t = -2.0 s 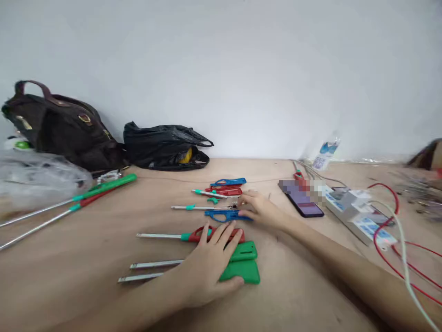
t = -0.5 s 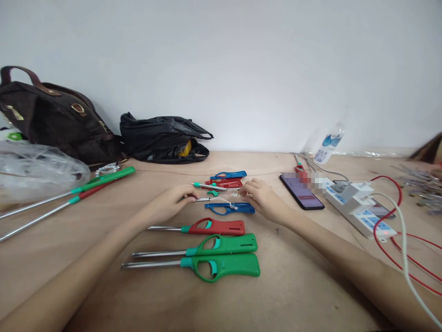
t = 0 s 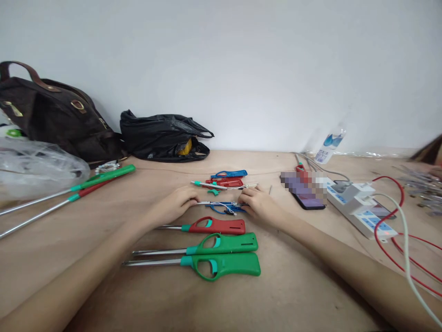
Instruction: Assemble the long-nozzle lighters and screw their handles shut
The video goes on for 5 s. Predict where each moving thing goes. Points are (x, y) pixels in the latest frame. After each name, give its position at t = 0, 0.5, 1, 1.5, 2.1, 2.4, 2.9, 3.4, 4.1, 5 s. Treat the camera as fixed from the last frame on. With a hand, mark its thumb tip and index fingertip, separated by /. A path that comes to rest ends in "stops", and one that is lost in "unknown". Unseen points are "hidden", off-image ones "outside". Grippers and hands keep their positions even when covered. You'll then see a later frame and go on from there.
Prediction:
left hand: (198, 199)/(199, 205) (199, 201)/(204, 205) (199, 202)/(204, 206) (207, 209)/(207, 210) (207, 207)/(205, 212) (205, 208)/(206, 212) (208, 209)/(207, 210) (203, 209)/(206, 213) stops
right hand: (243, 204)/(239, 205) (245, 204)/(240, 205) (242, 204)/(240, 205) (245, 206)/(242, 208) (244, 206)/(241, 207) (243, 204)/(242, 206) (242, 205)/(243, 210) (244, 205)/(240, 203) (238, 212)/(238, 215) (233, 207)/(232, 208)

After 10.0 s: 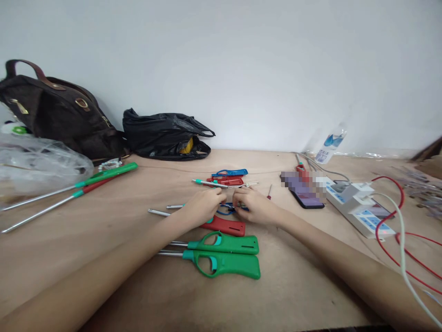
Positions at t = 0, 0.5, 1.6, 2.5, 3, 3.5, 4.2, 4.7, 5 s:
teal lighter trigger: hidden hidden hidden hidden (214, 189) (216, 190) (215, 193) (226, 206) (226, 208)
left hand: (216, 202)/(220, 206) (216, 202)/(219, 207) (216, 202)/(221, 206) (217, 204)/(223, 207) (220, 207)/(222, 213) (212, 191)/(215, 193) (213, 192)/(217, 193) (223, 204)/(222, 206) (222, 206)/(224, 208)

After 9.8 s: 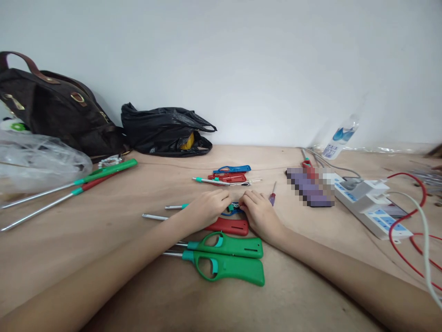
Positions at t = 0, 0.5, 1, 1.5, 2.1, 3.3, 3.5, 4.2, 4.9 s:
left hand: (221, 203)/(226, 207) (222, 200)/(230, 206) (218, 200)/(231, 208) (222, 208)/(227, 211) (223, 209)/(224, 213) (221, 203)/(228, 208) (222, 203)/(229, 208) (214, 199)/(216, 199) (204, 189)/(207, 191)
right hand: (243, 205)/(239, 209) (243, 204)/(240, 208) (244, 204)/(241, 208) (242, 205)/(241, 211) (241, 211)/(240, 216) (239, 212)/(230, 209) (238, 212)/(229, 206) (241, 211)/(232, 210) (244, 172)/(239, 173)

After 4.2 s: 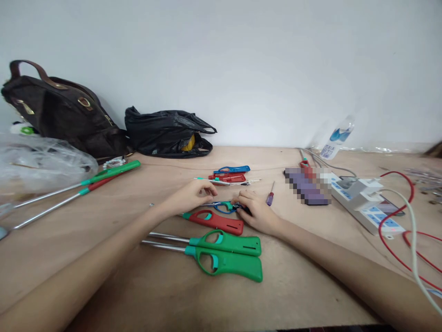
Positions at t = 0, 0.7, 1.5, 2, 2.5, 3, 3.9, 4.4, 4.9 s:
blue lighter handle cover half: (233, 170) (230, 170) (235, 177) (234, 196) (237, 192) (236, 194) (235, 202) stops
left hand: (215, 198)/(216, 198) (205, 189)/(208, 190) (208, 183)/(216, 165) (215, 189)/(216, 194) (211, 188)/(216, 189) (211, 191)/(218, 189) (210, 197)/(215, 199) (214, 205)/(220, 203) (214, 203)/(218, 205)
right hand: (241, 209)/(232, 208) (244, 172)/(239, 173) (240, 174)/(245, 188) (241, 207)/(240, 192) (244, 197)/(243, 194) (246, 201)/(242, 190) (245, 208)/(240, 202) stops

